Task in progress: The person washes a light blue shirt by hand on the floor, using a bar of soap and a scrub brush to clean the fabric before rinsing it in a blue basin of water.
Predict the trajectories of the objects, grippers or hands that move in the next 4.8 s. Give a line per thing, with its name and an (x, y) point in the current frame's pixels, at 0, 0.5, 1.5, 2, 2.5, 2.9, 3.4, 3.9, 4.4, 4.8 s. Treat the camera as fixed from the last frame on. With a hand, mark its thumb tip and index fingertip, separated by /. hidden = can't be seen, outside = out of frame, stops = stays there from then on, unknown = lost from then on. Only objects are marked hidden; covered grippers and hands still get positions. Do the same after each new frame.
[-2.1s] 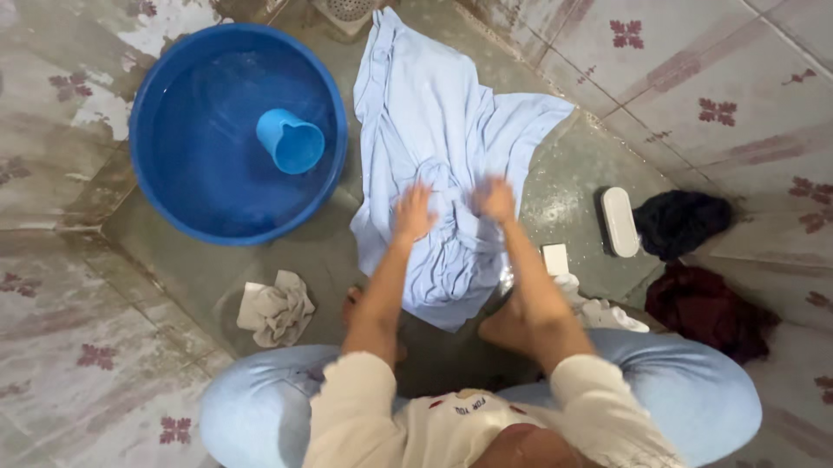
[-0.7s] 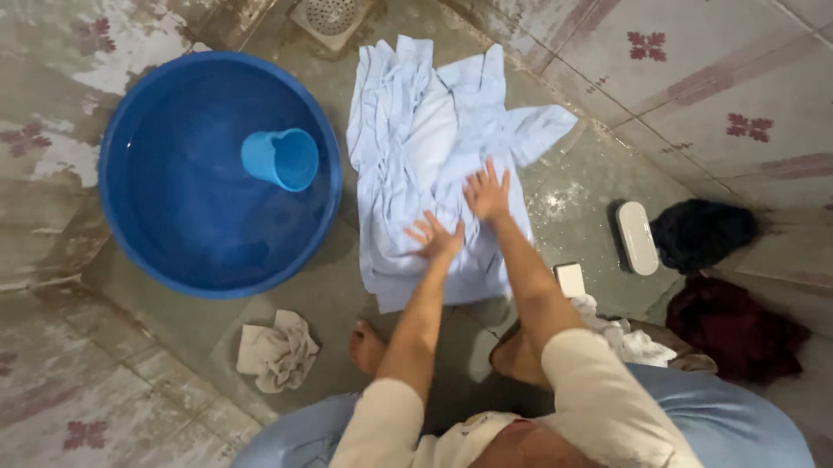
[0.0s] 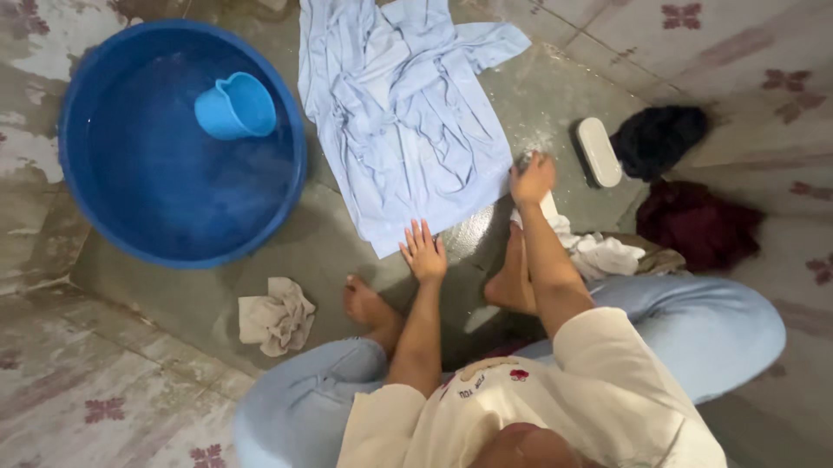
light blue shirt: (404, 124) (404, 123) (399, 80) (429, 81) (409, 109) (435, 99) (441, 95) (443, 91) (455, 86) (439, 79)
white oval scrub brush: (597, 152) (597, 152) (597, 152) (597, 152) (593, 156) (430, 223) (450, 209) (470, 184) (489, 171) (598, 163)
white soap bar: (547, 205) (539, 247) (551, 245) (561, 244) stops
left hand: (440, 235)/(421, 214) (434, 242)/(418, 212) (323, 103)/(336, 100) (374, 181)/(352, 171) (414, 208)/(395, 192) (423, 225)/(399, 184) (430, 226)/(401, 187) (441, 219)/(404, 190) (441, 215)/(405, 185) (442, 199)/(449, 184)
right hand: (514, 167)/(531, 150) (531, 244)/(538, 219) (495, 66)/(489, 71) (574, 71)/(571, 64) (567, 158)/(600, 126) (422, 222)/(448, 198) (440, 219)/(449, 190) (462, 194)/(474, 176) (484, 169)/(498, 143) (578, 153)/(613, 136)

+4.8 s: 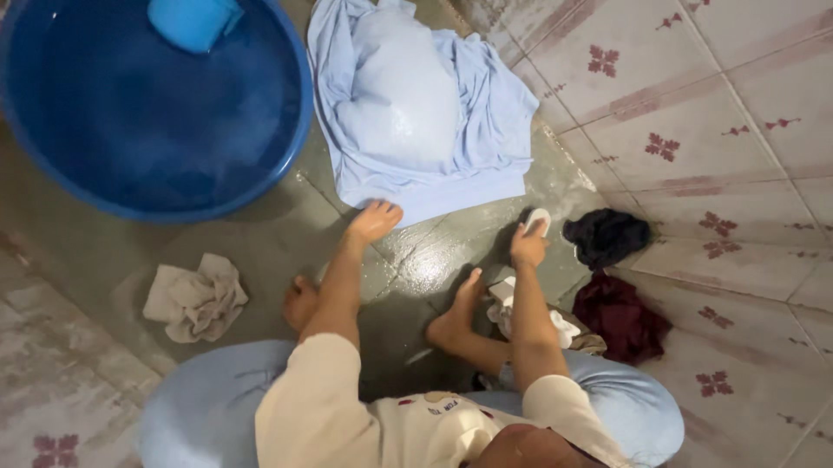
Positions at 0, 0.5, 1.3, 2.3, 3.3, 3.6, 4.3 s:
white oval scrub brush: (535, 230) (430, 201) (460, 189) (382, 234) (519, 237) stops
left hand: (391, 224)/(401, 211) (374, 186)/(368, 186) (361, 190)/(361, 195) (363, 191)/(365, 197) (393, 217)/(391, 197) stops
right hand: (520, 217)/(550, 211) (416, 210)/(429, 191) (441, 192)/(459, 170) (378, 244)/(381, 219) (468, 213)/(485, 197) (394, 210)/(399, 204) (442, 204)/(446, 205)

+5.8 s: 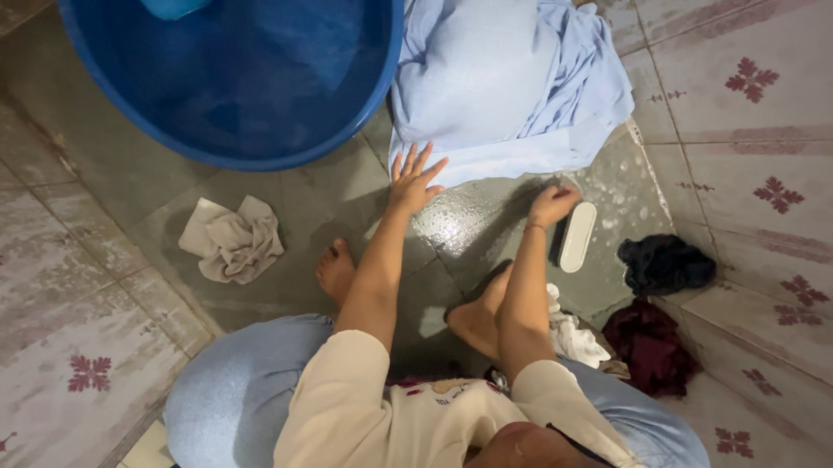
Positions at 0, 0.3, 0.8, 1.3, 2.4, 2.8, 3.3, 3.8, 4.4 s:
white oval scrub brush: (575, 237) (575, 237) (575, 237) (575, 237) (575, 237) (584, 219) (539, 158) (569, 154) (610, 185)
left hand: (442, 189)/(446, 160) (440, 189)/(444, 159) (442, 189)/(446, 158) (442, 189)/(445, 159) (441, 190)/(446, 161) (438, 174)/(443, 156) (422, 187)/(406, 155) (411, 181)/(404, 151) (426, 183)/(412, 161)
right hand: (556, 181)/(565, 178) (515, 168)/(517, 163) (474, 185)/(478, 185) (490, 170)/(497, 168) (517, 180)/(527, 170) (581, 190)/(624, 198) (531, 152)/(541, 147) (544, 141)/(564, 139) (592, 167)/(632, 162)

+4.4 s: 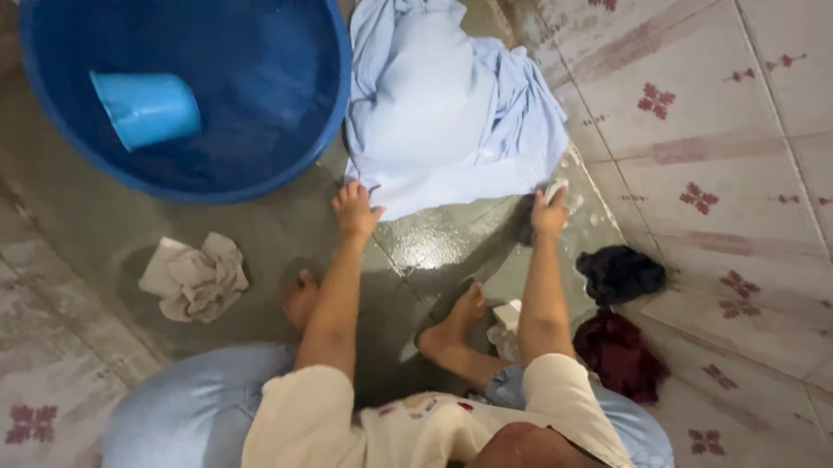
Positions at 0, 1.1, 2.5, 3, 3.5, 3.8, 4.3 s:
light blue shirt: (445, 117) (422, 128) (425, 128) (415, 160) (412, 165) (420, 158) (420, 157)
white oval scrub brush: (552, 202) (512, 192) (538, 237) (513, 152) (487, 134) (436, 245) (415, 226)
left hand: (382, 211)/(367, 191) (443, 243)/(450, 210) (459, 219)/(463, 210) (426, 337)/(421, 338) (433, 332)/(423, 328) stops
right hand: (535, 186)/(569, 179) (498, 182)/(526, 174) (524, 215)/(552, 205) (484, 166)/(501, 148) (469, 150)/(480, 142) (428, 208)/(436, 198) (419, 185)/(421, 166)

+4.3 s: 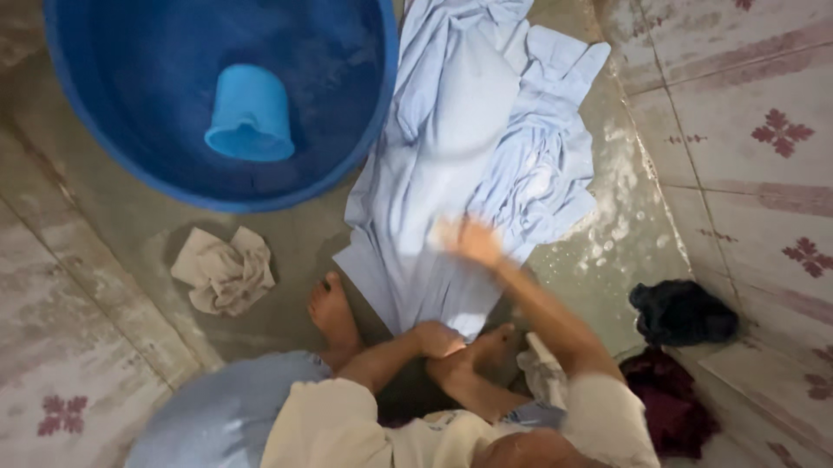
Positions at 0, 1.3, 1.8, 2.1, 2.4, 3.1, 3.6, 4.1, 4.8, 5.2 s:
light blue shirt: (469, 162) (472, 167) (474, 174) (455, 181) (477, 175) (465, 157) (488, 173) (448, 157) stops
white oval scrub brush: (458, 237) (415, 187) (434, 317) (469, 141) (415, 226) (425, 124) (571, 259) (591, 256) (594, 241) (594, 241)
left hand: (466, 351)/(458, 344) (475, 353)/(462, 345) (472, 351)/(462, 343) (470, 348)/(459, 341) (470, 352)/(461, 345) (465, 292)/(462, 288) (438, 183)/(433, 150) (462, 192)/(449, 169) (468, 233)/(454, 210) (404, 190)/(387, 174)
right hand: (465, 193)/(469, 173) (412, 205)/(422, 165) (429, 236)/(436, 214) (454, 160)/(468, 133) (423, 198)/(433, 176) (427, 117)/(443, 92) (556, 240)/(595, 242) (572, 235)/(616, 242) (566, 87)/(560, 81) (515, 100)/(528, 90)

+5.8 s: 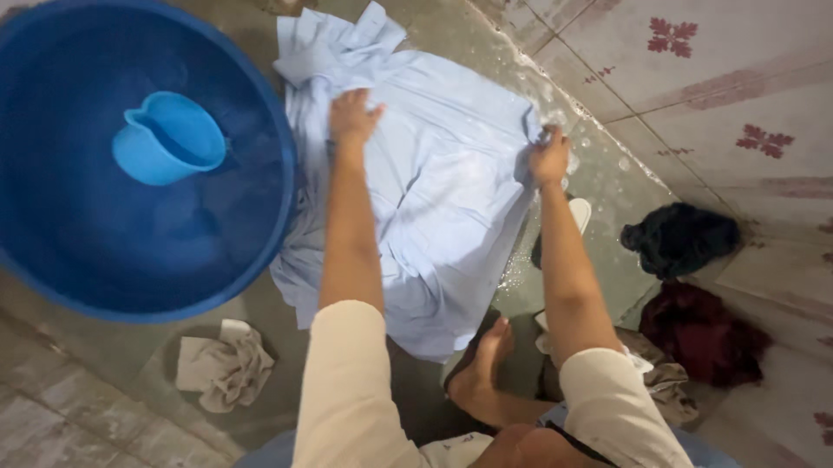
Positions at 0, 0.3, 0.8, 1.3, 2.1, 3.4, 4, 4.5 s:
light blue shirt: (416, 189) (400, 186) (386, 190) (377, 196) (394, 189) (391, 186) (402, 183) (391, 180)
white oval scrub brush: (575, 221) (575, 221) (540, 240) (472, 214) (483, 165) (520, 246) (406, 297) (381, 286)
left hand: (385, 108)/(365, 88) (370, 109)/(347, 82) (444, 181)/(443, 158) (404, 268)/(389, 248) (415, 269)/(400, 248) (393, 235)/(388, 231) (360, 175)/(350, 169) (332, 143)/(325, 153)
right hand: (542, 143)/(552, 122) (529, 119)/(558, 87) (520, 233)/(557, 218) (454, 222)/(461, 208) (465, 168)/(479, 166) (497, 221)/(527, 203) (393, 282)/(391, 255) (384, 301)/(383, 271)

